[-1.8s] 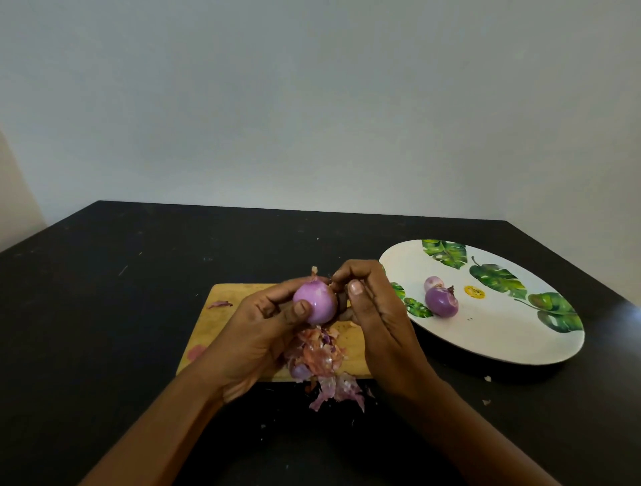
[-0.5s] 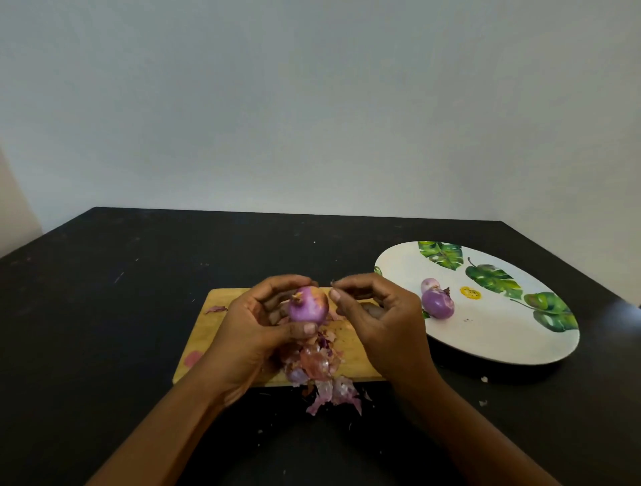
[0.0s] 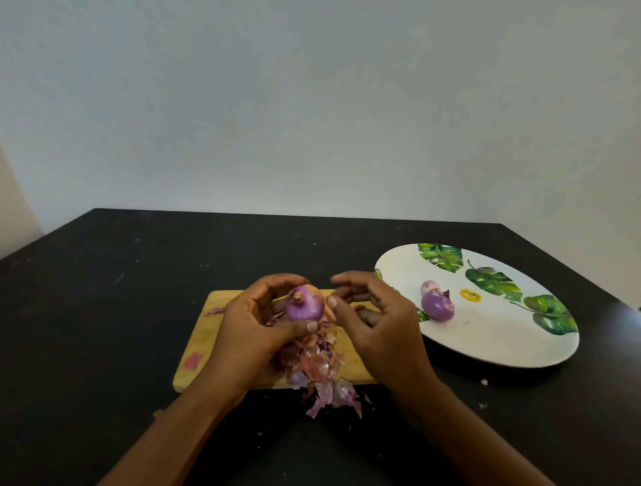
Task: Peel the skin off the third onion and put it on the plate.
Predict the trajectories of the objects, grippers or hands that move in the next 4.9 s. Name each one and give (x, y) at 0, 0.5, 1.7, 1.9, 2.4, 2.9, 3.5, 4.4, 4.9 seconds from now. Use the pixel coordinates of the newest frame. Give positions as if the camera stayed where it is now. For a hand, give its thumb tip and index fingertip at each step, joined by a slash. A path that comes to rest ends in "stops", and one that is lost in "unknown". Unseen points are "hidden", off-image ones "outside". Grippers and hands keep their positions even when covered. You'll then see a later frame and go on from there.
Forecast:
small red onion with a pale stem: (306, 304) (310, 310) (319, 312) (319, 318) (316, 320) (318, 316) (318, 321) (328, 300) (325, 301)
left hand: (316, 331)/(307, 283) (326, 333)/(315, 289) (319, 307)/(301, 329) (310, 306)/(306, 325) (304, 292)/(315, 333) (317, 295)/(318, 314) (304, 292)/(297, 349) (335, 326)/(318, 282) (320, 309)/(319, 291)
right hand: (329, 298)/(331, 278) (324, 299)/(326, 292) (305, 330)/(313, 294) (301, 344)/(307, 294) (305, 332)/(300, 293) (301, 342)/(304, 297) (310, 324)/(301, 296) (348, 277)/(304, 300) (336, 288)/(308, 291)

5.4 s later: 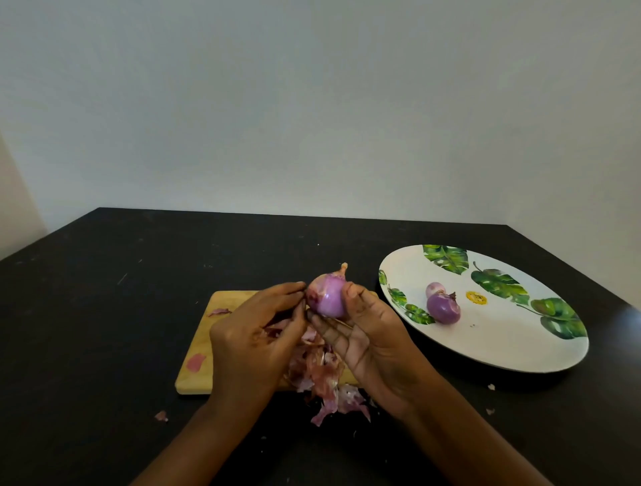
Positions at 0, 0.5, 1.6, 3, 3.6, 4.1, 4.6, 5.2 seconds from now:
small red onion with a pale stem: (329, 295) (327, 298) (324, 302) (327, 298) (321, 298) (325, 300) (320, 309) (329, 302)
left hand: (305, 302)/(305, 284) (317, 306)/(311, 289) (314, 306)/(309, 288) (317, 300)/(315, 281) (301, 294)/(303, 287) (325, 303)/(312, 287) (303, 307)/(301, 305) (317, 310)/(312, 289)
right hand: (342, 287)/(318, 282) (335, 294)/(320, 282) (326, 301)/(319, 283) (319, 317)/(329, 279) (314, 318)/(318, 282) (320, 316)/(324, 281) (315, 323)/(319, 290) (326, 317)/(329, 285)

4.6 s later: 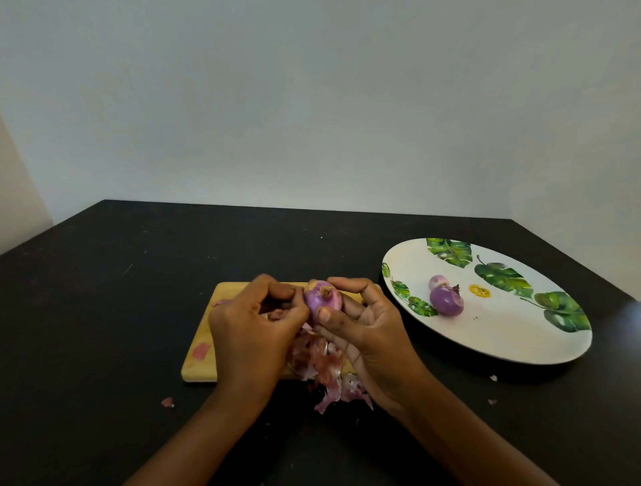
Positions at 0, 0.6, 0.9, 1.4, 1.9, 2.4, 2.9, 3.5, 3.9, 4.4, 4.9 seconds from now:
left hand: (307, 297)/(305, 295) (320, 301)/(315, 280) (313, 300)/(309, 290) (284, 273)/(290, 277) (292, 288)/(302, 294) (326, 297)/(314, 264) (318, 296)/(304, 275) (324, 298)/(310, 275) (315, 303)/(308, 282) (319, 287)/(306, 270) (321, 298)/(310, 290)
right hand: (319, 313)/(323, 281) (329, 307)/(332, 276) (322, 312)/(332, 274) (332, 302)/(333, 262) (335, 303)/(332, 266) (326, 314)/(339, 262) (314, 321)/(335, 267) (327, 320)/(345, 263) (321, 326)/(343, 263) stops

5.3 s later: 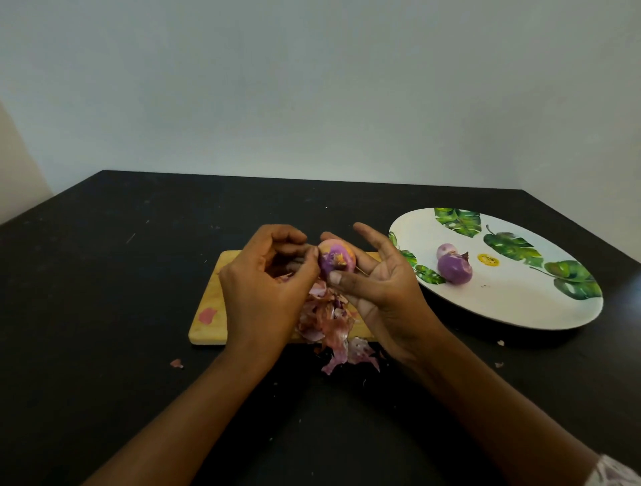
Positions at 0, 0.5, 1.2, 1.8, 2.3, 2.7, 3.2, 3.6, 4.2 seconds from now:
small red onion with a pale stem: (337, 259) (333, 265) (337, 266) (337, 266) (339, 266) (332, 268) (336, 270) (338, 270) (330, 274)
left hand: (317, 250)/(309, 234) (321, 263)/(314, 233) (325, 267)/(323, 253) (326, 260)/(322, 253) (327, 262)/(324, 253) (316, 257)/(313, 246) (323, 265)/(322, 255) (328, 267)/(325, 261) (319, 272)/(315, 250)
right hand: (331, 286)/(348, 226) (325, 290)/(354, 226) (331, 290)/(359, 225) (329, 291)/(360, 224) (330, 292)/(361, 225) (322, 295)/(355, 229) (328, 294)/(359, 228) (330, 294)/(362, 226) (318, 296)/(338, 240)

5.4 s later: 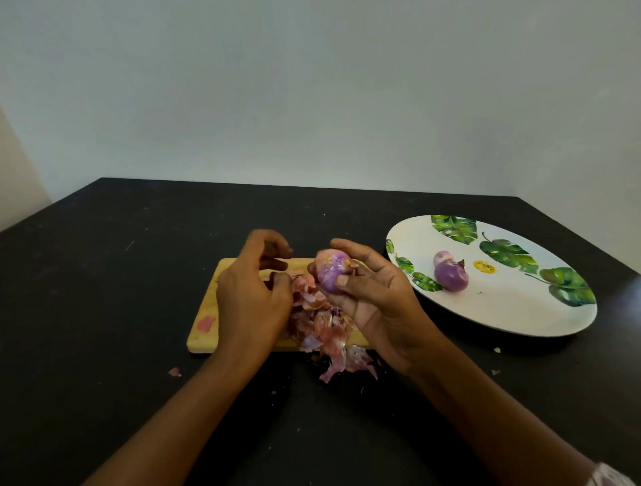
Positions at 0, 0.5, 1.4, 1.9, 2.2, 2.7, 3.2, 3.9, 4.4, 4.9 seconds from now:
small red onion with a pale stem: (334, 271) (336, 268) (336, 267) (334, 265) (340, 266) (346, 264) (338, 277) (335, 274) (333, 278) (328, 269)
left hand: (282, 261)/(292, 250) (297, 261)/(294, 221) (331, 263)/(313, 282) (316, 247)/(320, 280) (320, 244)/(315, 267) (342, 262)/(329, 240) (334, 282)/(331, 257) (313, 265)/(320, 244) (315, 270)/(322, 266) (269, 254)/(280, 252)
right hand: (331, 282)/(327, 244) (341, 268)/(332, 247) (326, 293)/(335, 230) (328, 280)/(321, 241) (339, 268)/(325, 248) (339, 289)/(337, 242) (321, 296)/(339, 230) (313, 298)/(332, 231) (313, 304)/(342, 230) (318, 301)/(337, 225)

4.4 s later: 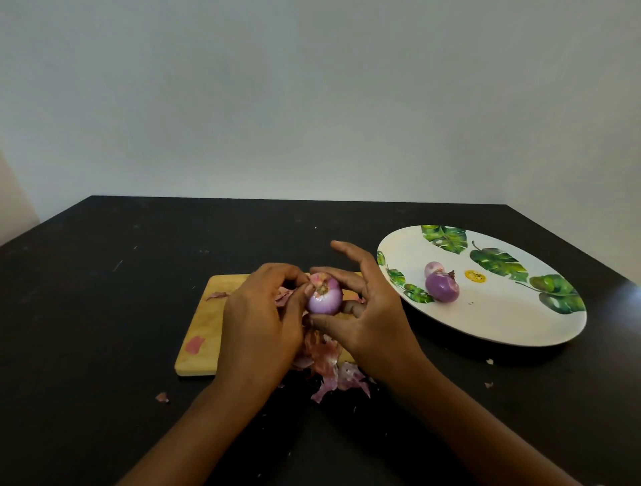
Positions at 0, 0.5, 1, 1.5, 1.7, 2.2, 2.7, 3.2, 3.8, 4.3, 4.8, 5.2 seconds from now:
small red onion with a pale stem: (322, 295) (316, 287) (328, 283) (332, 278) (332, 279) (325, 281) (325, 278) (316, 283) (334, 287) (329, 285) (324, 286) (316, 284)
left hand: (304, 287)/(311, 283) (258, 272)/(269, 270) (285, 275)/(303, 279) (316, 285)/(312, 260) (319, 288)/(315, 263) (317, 291)/(312, 279) (310, 280)/(309, 257) (282, 267)/(279, 266) (272, 274)/(285, 292) (312, 292)/(309, 266) (313, 296)/(309, 267) (311, 294)/(300, 280)
right hand: (302, 321)/(330, 246) (306, 319)/(325, 241) (339, 291)/(323, 256) (330, 292)/(325, 262) (330, 295)/(327, 264) (323, 298)/(319, 268) (325, 289)/(314, 265) (320, 285)/(304, 268) (352, 281)/(314, 275) (334, 277)/(321, 273) (328, 279)/(314, 275) (323, 277)/(309, 270)

